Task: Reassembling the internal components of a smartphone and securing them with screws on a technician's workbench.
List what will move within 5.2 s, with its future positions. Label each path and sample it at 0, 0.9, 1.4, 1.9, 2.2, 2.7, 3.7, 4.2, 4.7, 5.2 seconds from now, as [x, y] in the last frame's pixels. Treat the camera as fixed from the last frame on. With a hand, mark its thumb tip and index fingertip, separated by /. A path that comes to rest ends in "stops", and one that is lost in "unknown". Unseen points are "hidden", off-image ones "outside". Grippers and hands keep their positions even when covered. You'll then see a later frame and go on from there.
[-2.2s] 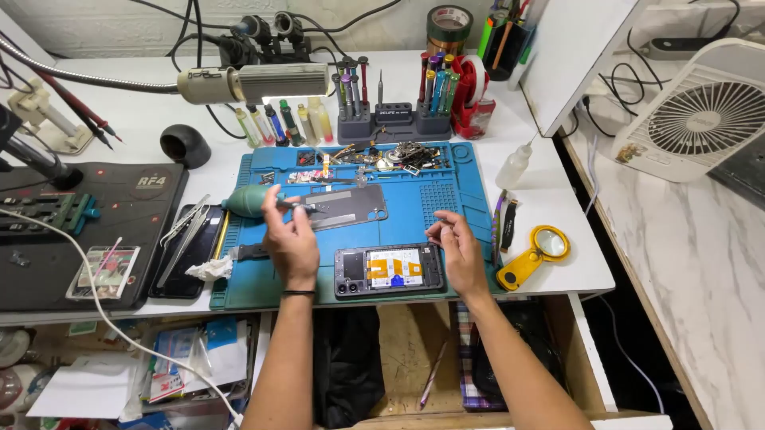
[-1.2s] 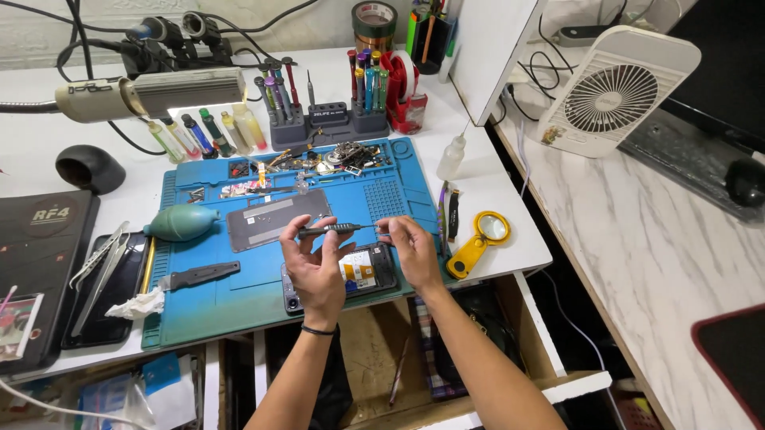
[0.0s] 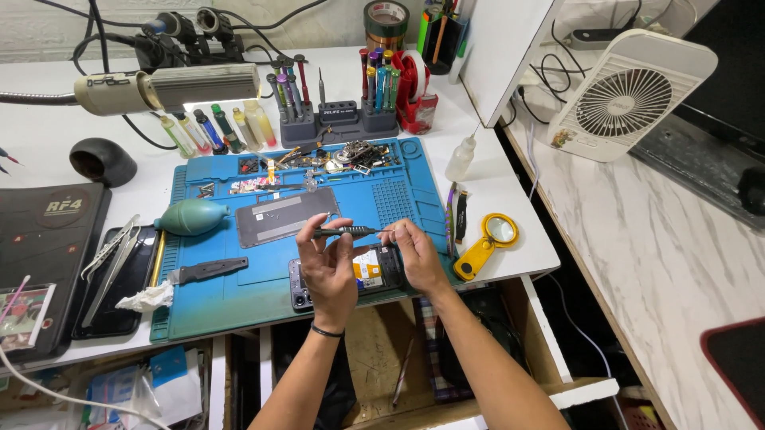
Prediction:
dark precision screwdriver: [347, 231] [345, 231] [346, 229] [342, 228] [344, 230] [339, 231] [383, 261] [383, 262] [380, 277] [379, 289]
left hand: [346, 236]/[324, 214] [343, 231]/[320, 209] [344, 232]/[318, 204] [339, 231]/[312, 200] [345, 235]/[314, 207] [342, 236]/[311, 205] [388, 269]/[395, 233] [389, 271]/[398, 235] [393, 274]/[409, 242] [404, 277]/[426, 258]
right hand: [399, 226]/[393, 245] [392, 228]/[388, 247] [390, 230]/[385, 251] [387, 231]/[384, 251] [387, 232]/[386, 251] [414, 218]/[386, 211] [425, 216]/[397, 204] stops

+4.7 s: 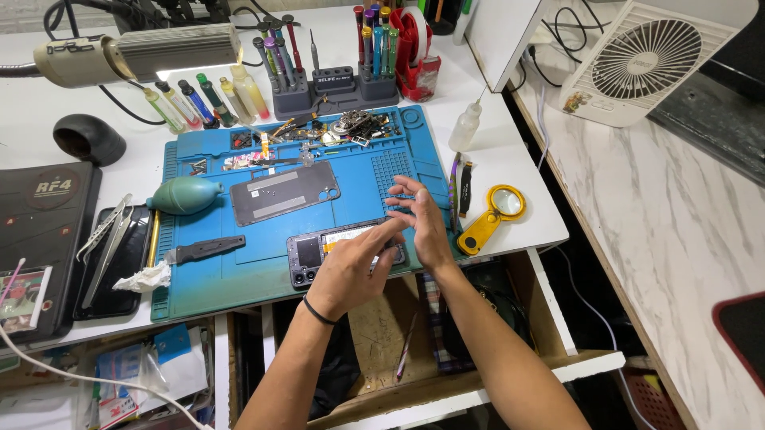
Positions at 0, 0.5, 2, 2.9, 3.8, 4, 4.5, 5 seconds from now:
dark precision screwdriver: [379, 254] [378, 268] [388, 248] [396, 250] [378, 251] [314, 223] [223, 192] [230, 162]
left hand: [393, 251]/[408, 217] [404, 255]/[427, 235] [405, 253]/[399, 218] [400, 253]/[411, 234] [390, 251]/[395, 229] [317, 220]/[299, 195] [221, 188]/[202, 174] [224, 162]/[196, 148]

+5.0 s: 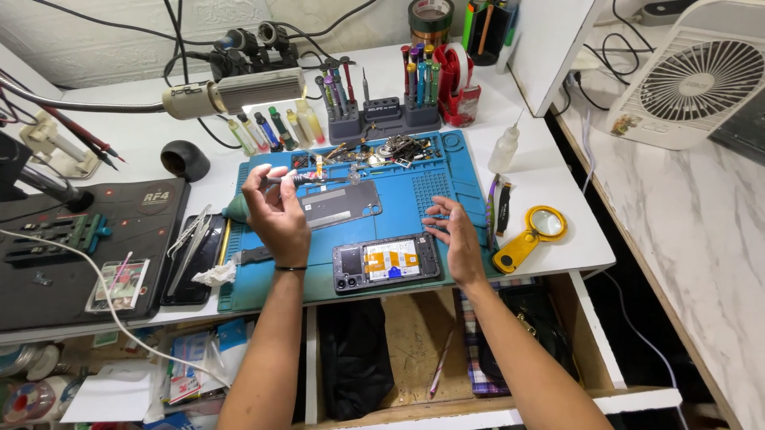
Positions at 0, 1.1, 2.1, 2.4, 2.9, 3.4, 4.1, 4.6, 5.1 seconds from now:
dark precision screwdriver: [290, 179] [397, 231] [387, 228] [388, 230] [435, 265] stops
left hand: [286, 179]/[266, 168] [399, 237]/[384, 225] [390, 229]/[368, 210] [391, 231]/[369, 216] [435, 269]/[444, 253] [437, 266]/[448, 251] [436, 267]/[448, 254] [458, 270]/[461, 236] [459, 271]/[450, 240]
right hand: [458, 208]/[434, 200] [434, 219]/[427, 239] [428, 221]/[428, 245] [427, 222]/[424, 243] [466, 216]/[444, 195] stops

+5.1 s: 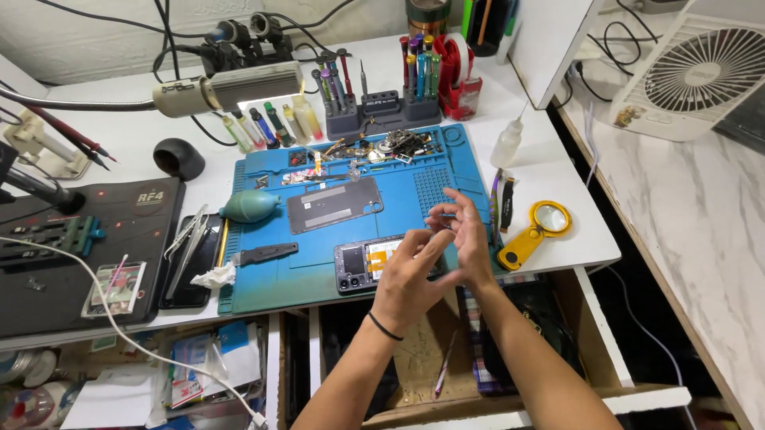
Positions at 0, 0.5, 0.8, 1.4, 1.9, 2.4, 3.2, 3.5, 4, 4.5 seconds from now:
dark precision screwdriver: [439, 257] [436, 257] hidden hidden hidden hidden hidden hidden hidden [424, 253]
left hand: [463, 265]/[454, 234] [458, 266]/[453, 239] [462, 272]/[479, 260] [453, 269]/[469, 254] [446, 261]/[459, 239] [453, 258]/[461, 237] [448, 254]/[452, 236] [447, 261]/[457, 245] [446, 257]/[452, 241] [436, 259]/[434, 229]
right hand: [469, 212]/[448, 190] [467, 208]/[449, 188] [465, 212]/[451, 190] [472, 209]/[449, 190] [473, 208]/[449, 189] [467, 211]/[451, 191] [473, 208]/[452, 189] [473, 209]/[451, 189] [475, 209]/[468, 177] [474, 209]/[441, 191]

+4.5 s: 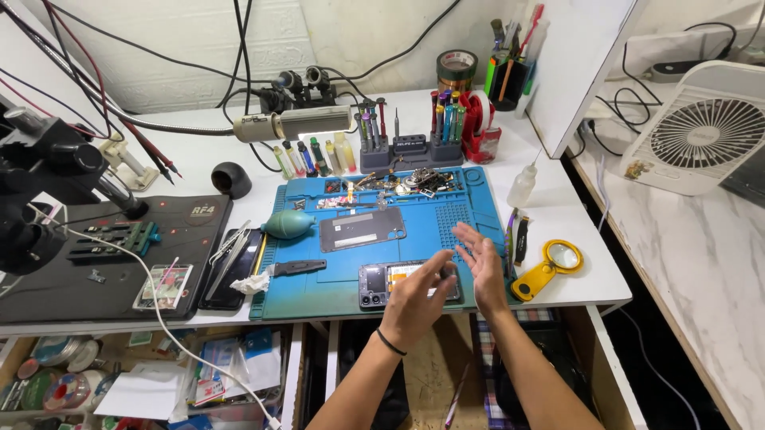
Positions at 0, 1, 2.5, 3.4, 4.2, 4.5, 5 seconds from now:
dark precision screwdriver: [440, 274] [329, 217] [327, 235] [342, 227] [396, 244] [407, 247] [391, 241]
left hand: [451, 281]/[450, 251] [332, 226]/[325, 190] [328, 242]/[328, 221] [340, 224]/[334, 220] [384, 235]/[373, 235] [396, 238]/[385, 238] [392, 239]/[362, 230]
right hand: [487, 239]/[458, 223] [483, 238]/[447, 250] [485, 237]/[448, 249] [484, 236]/[447, 249] [450, 249]/[442, 239] [442, 253]/[441, 250] [456, 242]/[443, 257]

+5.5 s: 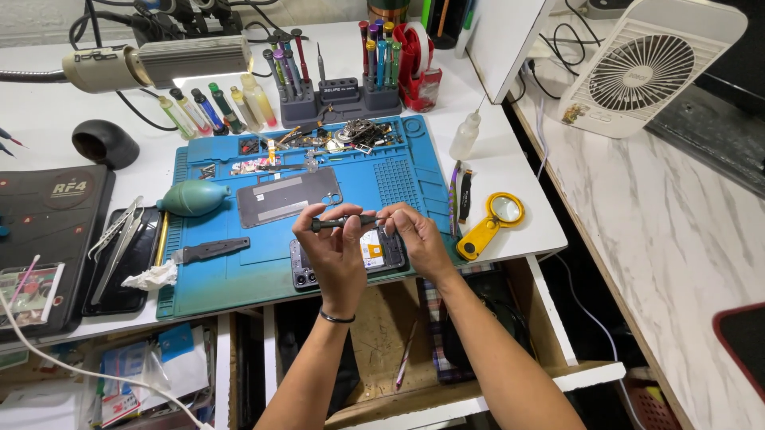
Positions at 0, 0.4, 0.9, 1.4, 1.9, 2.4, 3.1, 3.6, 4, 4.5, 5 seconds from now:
dark precision screwdriver: [347, 222] [345, 223] [351, 218] [360, 223] [379, 231] [379, 232] hidden hidden hidden hidden hidden
left hand: [354, 218]/[326, 204] [354, 218]/[325, 204] [354, 220]/[331, 203] [367, 225]/[352, 202] [386, 234]/[385, 207] [385, 235]/[385, 208] [404, 230]/[430, 209] [403, 234]/[410, 208] [401, 238]/[421, 211] stops
right hand: [391, 213]/[383, 241] [389, 213]/[382, 243] [394, 210]/[391, 239] [434, 197]/[412, 175] [434, 198]/[411, 174] [433, 199]/[410, 175] [427, 201]/[404, 179] [407, 213]/[382, 205] [417, 212]/[384, 201] [423, 204]/[388, 197] [433, 200]/[399, 191]

